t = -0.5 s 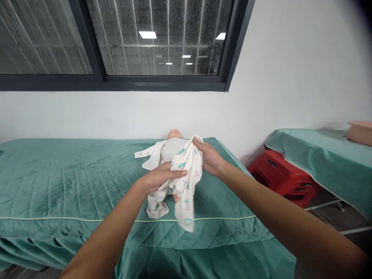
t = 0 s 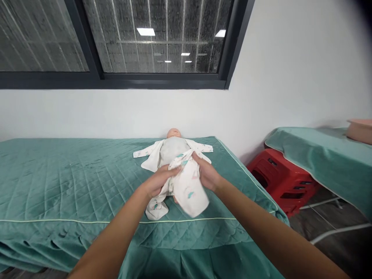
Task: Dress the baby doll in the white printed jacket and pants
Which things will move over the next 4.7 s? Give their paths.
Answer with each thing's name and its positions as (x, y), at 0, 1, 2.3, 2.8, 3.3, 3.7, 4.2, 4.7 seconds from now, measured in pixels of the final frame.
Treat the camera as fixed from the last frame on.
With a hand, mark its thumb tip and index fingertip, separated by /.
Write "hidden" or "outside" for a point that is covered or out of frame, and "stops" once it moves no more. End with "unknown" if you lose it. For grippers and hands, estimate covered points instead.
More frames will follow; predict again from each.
white printed baby pants: (183, 184) (187, 200) (184, 201) (187, 186) (185, 178) (184, 174) (177, 174) (177, 172)
left hand: (184, 168)/(188, 167) (187, 185)/(186, 185) (191, 185)/(190, 185) (194, 169)/(194, 167) (194, 155)/(192, 157) (192, 150)/(190, 152) (179, 152)/(180, 151) (178, 156)/(179, 157)
right hand: (192, 152)/(180, 156) (192, 191)/(186, 193) (195, 186)/(192, 187) (200, 175)/(201, 176) (197, 160)/(197, 162) (197, 155)/(197, 157) (186, 158)/(187, 153) (181, 151)/(182, 154)

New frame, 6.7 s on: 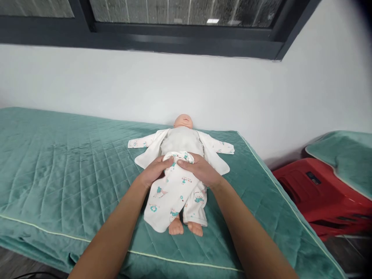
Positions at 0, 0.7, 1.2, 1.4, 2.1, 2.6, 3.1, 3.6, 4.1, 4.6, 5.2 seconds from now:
white printed baby pants: (177, 189) (183, 207) (186, 217) (188, 222) (183, 220) (184, 217) (175, 204) (177, 192) (181, 194) (182, 198) (183, 188)
left hand: (175, 158)/(179, 164) (171, 182)/(176, 180) (175, 231)/(173, 211) (178, 243)/(174, 223) (163, 227)/(161, 225) (164, 219)/(164, 210) (155, 180)/(158, 178) (156, 170)/(161, 166) (156, 167)/(162, 168) (172, 183)/(174, 178) (178, 149)/(179, 152)
right hand: (179, 162)/(174, 161) (171, 184)/(174, 181) (174, 196)/(179, 187) (177, 199)/(177, 189) (176, 198)/(178, 190) (173, 193)/(179, 189) (172, 190)/(173, 185) (176, 171)/(182, 173) (189, 162)/(189, 162) (184, 190)/(187, 183) (197, 159)/(202, 168)

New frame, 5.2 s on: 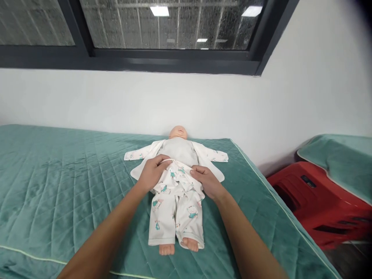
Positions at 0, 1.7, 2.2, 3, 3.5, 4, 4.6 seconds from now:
left hand: (171, 161)/(172, 163) (163, 170)/(166, 164) (161, 173)/(169, 162) (162, 170)/(165, 166) (165, 169)/(169, 162) (167, 166)/(171, 160) (161, 165)/(160, 163)
right hand: (189, 170)/(195, 178) (193, 169)/(196, 166) unknown

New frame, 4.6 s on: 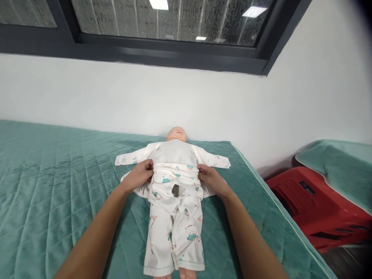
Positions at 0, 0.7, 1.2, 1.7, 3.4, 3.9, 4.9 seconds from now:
white printed baby pants: (175, 213) (175, 213) (174, 210) (176, 203) (177, 205) (175, 206) (174, 208)
left hand: (156, 173)/(156, 170) (162, 167)/(162, 165) (163, 156)/(161, 158) (161, 151)/(159, 153) unknown
right hand: (196, 175)/(196, 174) (201, 163)/(199, 163) (185, 168)/(193, 170) (194, 151)/(196, 155) (194, 166)/(194, 163) (194, 163)/(193, 162) (191, 163)/(187, 160)

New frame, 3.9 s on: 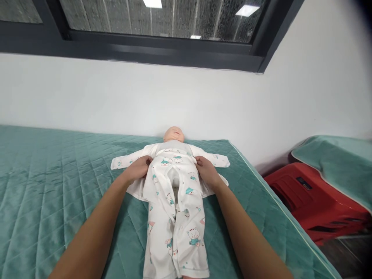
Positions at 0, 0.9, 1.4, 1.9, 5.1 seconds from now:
left hand: (153, 170)/(156, 166) (164, 161)/(166, 158) stops

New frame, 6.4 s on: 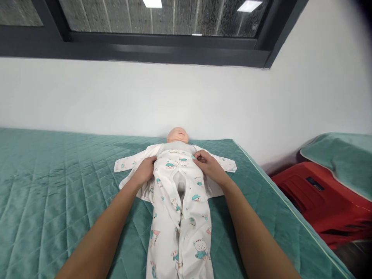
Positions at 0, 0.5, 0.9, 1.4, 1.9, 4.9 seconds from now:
left hand: (161, 164)/(164, 166) (160, 165)/(163, 167) (158, 165)/(161, 168) (161, 166)/(164, 167) (170, 165)/(171, 158) unknown
right hand: (194, 159)/(196, 160) (196, 162)/(197, 164) (199, 155)/(202, 159) (200, 162)/(195, 163) (195, 167)/(190, 165) (189, 156)/(187, 159)

